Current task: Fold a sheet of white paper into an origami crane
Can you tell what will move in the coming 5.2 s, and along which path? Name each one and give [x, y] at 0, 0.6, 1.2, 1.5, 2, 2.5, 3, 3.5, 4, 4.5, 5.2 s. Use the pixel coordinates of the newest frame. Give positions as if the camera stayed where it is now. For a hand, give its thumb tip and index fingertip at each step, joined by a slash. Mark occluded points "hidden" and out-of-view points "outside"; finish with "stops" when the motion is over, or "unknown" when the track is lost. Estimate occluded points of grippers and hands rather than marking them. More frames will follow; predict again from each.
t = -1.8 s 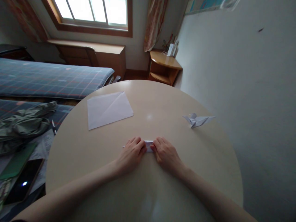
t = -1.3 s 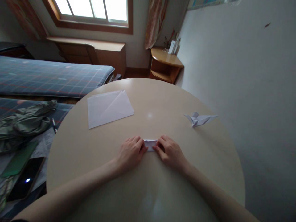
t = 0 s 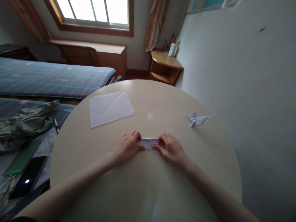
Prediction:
left hand: [143, 146]/[139, 141] [142, 146]/[151, 141] [143, 149]/[148, 140] [144, 147]/[150, 141] [146, 149]/[147, 146] [146, 148]/[148, 146] [146, 147]/[148, 146] [149, 152]/[148, 146] [147, 150]/[149, 149] [147, 142]/[145, 145] [146, 146]/[144, 142]
right hand: [154, 144]/[159, 145] [162, 146]/[162, 144] [160, 146]/[154, 144] [153, 143]/[153, 141] [155, 146]/[149, 144] [154, 145]/[150, 145] [156, 146]/[154, 149] [155, 150]/[147, 144] [153, 149]/[148, 148] [154, 143]/[152, 145] [155, 142]/[155, 137]

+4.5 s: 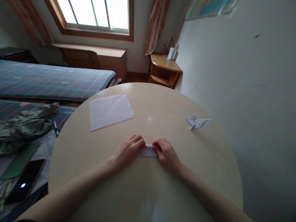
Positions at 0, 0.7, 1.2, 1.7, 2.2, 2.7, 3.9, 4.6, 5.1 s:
left hand: [147, 145]/[145, 148] [145, 149]/[144, 145] [148, 149]/[148, 142] [149, 149]/[147, 148] [148, 151]/[148, 152] [146, 150]/[150, 149] [148, 151]/[147, 146] [147, 152]/[147, 144] [146, 152]/[143, 140]
right hand: [153, 146]/[152, 148] [154, 145]/[155, 140] [154, 146]/[154, 145] [157, 149]/[156, 149] [157, 150]/[155, 149] [160, 153]/[156, 154] [155, 149]/[152, 150] [153, 148]/[149, 147] [152, 142]/[154, 142]

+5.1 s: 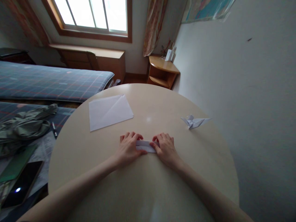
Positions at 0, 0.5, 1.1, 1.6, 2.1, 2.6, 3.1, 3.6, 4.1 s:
partly folded white paper: [147, 147] [147, 147] [151, 150] [151, 148] [150, 145] [155, 161] [157, 169] [155, 167] [151, 156]
left hand: [145, 151]/[142, 140] [146, 148]/[144, 145] [144, 149]/[147, 151] [141, 146]/[143, 149] [142, 146]/[139, 147] [145, 146]/[140, 130] [150, 149]/[148, 149] [146, 139]/[145, 146] [149, 126]/[145, 132]
right hand: [151, 142]/[153, 141] [153, 144]/[152, 147] [157, 149]/[154, 152] [158, 148]/[157, 150] [161, 144]/[163, 149] [156, 167]/[161, 171] [151, 154]/[154, 158] [149, 153]/[153, 155] [147, 139]/[145, 141]

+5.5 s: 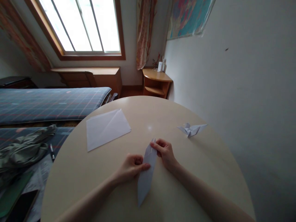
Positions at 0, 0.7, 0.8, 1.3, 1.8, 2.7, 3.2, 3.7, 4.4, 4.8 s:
partly folded white paper: [147, 171] [144, 158] [142, 154] [144, 156] [147, 160] [145, 160] [145, 160] [147, 164] stops
left hand: [151, 165]/[145, 169] [146, 153]/[143, 158] [143, 150]/[143, 155] [140, 148]/[139, 147] [143, 157]/[143, 153] [143, 154]/[141, 154] [144, 154]/[138, 144] [145, 156]/[144, 155] [146, 155]/[143, 149] [147, 159]/[143, 147]
right hand: [151, 143]/[156, 149] [151, 143]/[150, 136] [145, 151]/[148, 137] [147, 151]/[146, 147] [151, 157]/[148, 149] [145, 155]/[148, 154] [146, 152]/[146, 142] [146, 153]/[150, 156] [147, 148]/[150, 152] [148, 149]/[150, 153]

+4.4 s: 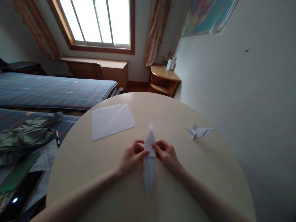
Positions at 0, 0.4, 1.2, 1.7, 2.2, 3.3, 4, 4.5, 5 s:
partly folded white paper: [149, 160] [147, 160] [150, 152] [145, 152] [147, 153] [149, 156] [148, 154] [149, 154] [148, 143]
left hand: [149, 151]/[146, 145] [150, 155]/[147, 143] [151, 163]/[147, 161] [141, 151]/[137, 160] [146, 150]/[142, 152] [147, 156]/[147, 154] [146, 152]/[145, 150] stops
right hand: [151, 144]/[153, 149] [152, 145]/[153, 149] [152, 146]/[157, 154] [154, 143]/[152, 153] [150, 147]/[150, 151] [152, 149]/[152, 148] [151, 154]/[152, 149] [152, 155]/[153, 153] [150, 152]/[153, 152]

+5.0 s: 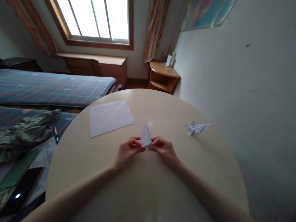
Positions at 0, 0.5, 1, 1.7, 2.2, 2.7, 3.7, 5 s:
partly folded white paper: [146, 139] [145, 140] [146, 145] [146, 138] [147, 140] [145, 147] [148, 138] [143, 140]
left hand: [146, 149]/[143, 148] [145, 147]/[141, 149] [144, 150]/[142, 151] [145, 148]/[141, 149] [145, 147]/[142, 139] [145, 146]/[141, 149] unknown
right hand: [148, 148]/[151, 148] [148, 147]/[151, 146] [152, 147]/[150, 149] [148, 147]/[152, 147] [148, 144]/[148, 144] [147, 145]/[149, 151] [147, 151]/[147, 153] [146, 146]/[147, 149]

